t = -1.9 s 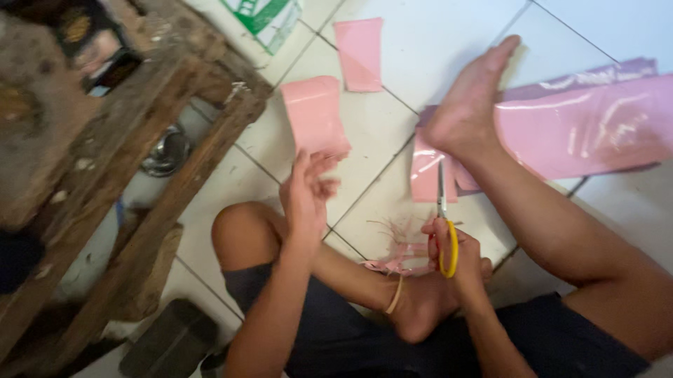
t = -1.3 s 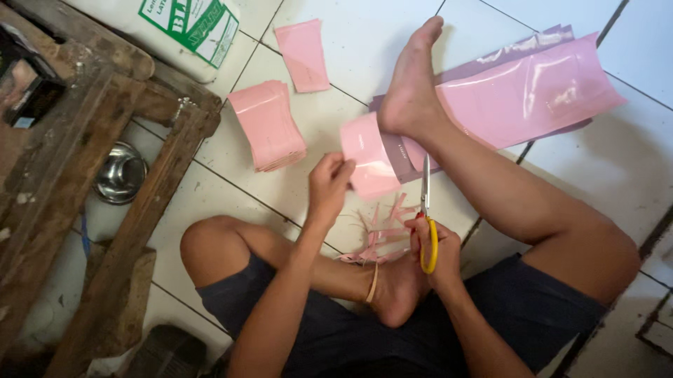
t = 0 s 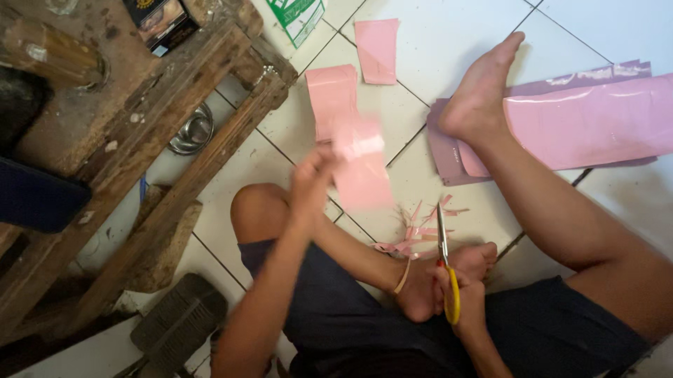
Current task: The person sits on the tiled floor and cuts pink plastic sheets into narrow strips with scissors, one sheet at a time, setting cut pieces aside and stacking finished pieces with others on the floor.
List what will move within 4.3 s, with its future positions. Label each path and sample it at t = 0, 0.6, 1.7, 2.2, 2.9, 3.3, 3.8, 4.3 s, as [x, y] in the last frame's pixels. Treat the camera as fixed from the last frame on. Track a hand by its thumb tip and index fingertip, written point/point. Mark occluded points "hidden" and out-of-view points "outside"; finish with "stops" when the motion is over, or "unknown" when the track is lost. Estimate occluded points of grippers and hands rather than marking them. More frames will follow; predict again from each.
yellow and red handled scissors: [446, 266] [450, 248] [449, 259] [445, 265] [433, 229] [437, 217] [430, 199] [449, 145]
long pink plastic sheet: [573, 126] [573, 126] [540, 130] [485, 145] [491, 146] [492, 147] [489, 147] [513, 134]
cut pink plastic piece: [360, 163] [334, 106] stops
left hand: [340, 162]/[342, 162] [318, 107]/[318, 104] [425, 152]/[425, 158] [408, 183]/[409, 184] [399, 186]/[402, 186] [399, 186]/[401, 187] [398, 187]/[402, 189] [394, 204]/[398, 205]
right hand: [438, 271]/[429, 281] [446, 248]/[442, 283] [436, 262]/[434, 278] [449, 265]/[431, 284] [427, 228]/[419, 243] [428, 218]/[432, 238] [423, 198]/[425, 220] [442, 145]/[430, 163]

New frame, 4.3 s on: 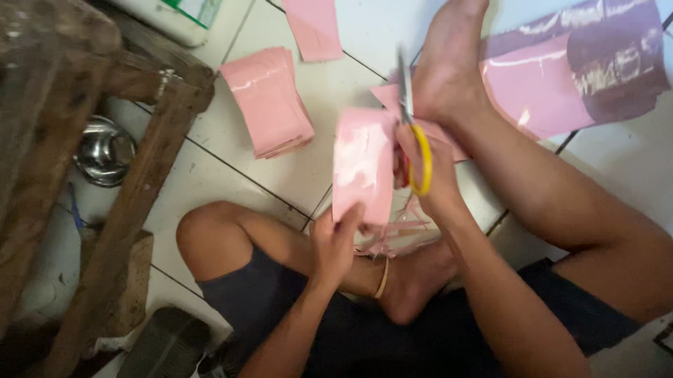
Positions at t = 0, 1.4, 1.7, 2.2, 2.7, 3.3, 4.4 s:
yellow and red handled scissors: [410, 128] [402, 215] [402, 214] [422, 221] [445, 260] [409, 228] [393, 201]
long pink plastic sheet: [494, 100] [494, 100] [494, 100] [494, 100] [432, 125] [425, 123] [429, 129]
cut pink plastic piece: [363, 166] [263, 56] outside [311, 18] stops
left hand: [359, 205]/[364, 202] [281, 115]/[291, 107] [324, 23]/[327, 13] [348, 108]/[355, 108] [358, 164]/[364, 160] [362, 171]/[367, 169] [360, 175]/[365, 178]
right hand: [402, 129]/[392, 151] [392, 227]/[392, 223] [392, 226]/[394, 223] [407, 226]/[410, 218] [432, 268]/[432, 263] [407, 227]/[392, 243] [386, 202]/[384, 217]

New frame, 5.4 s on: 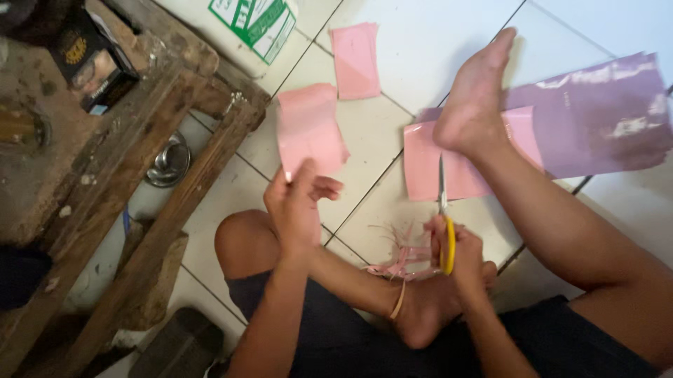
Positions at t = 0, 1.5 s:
yellow and red handled scissors: [445, 217] [437, 260]
long pink plastic sheet: [473, 158] [440, 168]
left hand: [310, 168]/[318, 164] [402, 198]/[404, 199]
right hand: [437, 218]/[424, 230] [446, 257]/[421, 281]

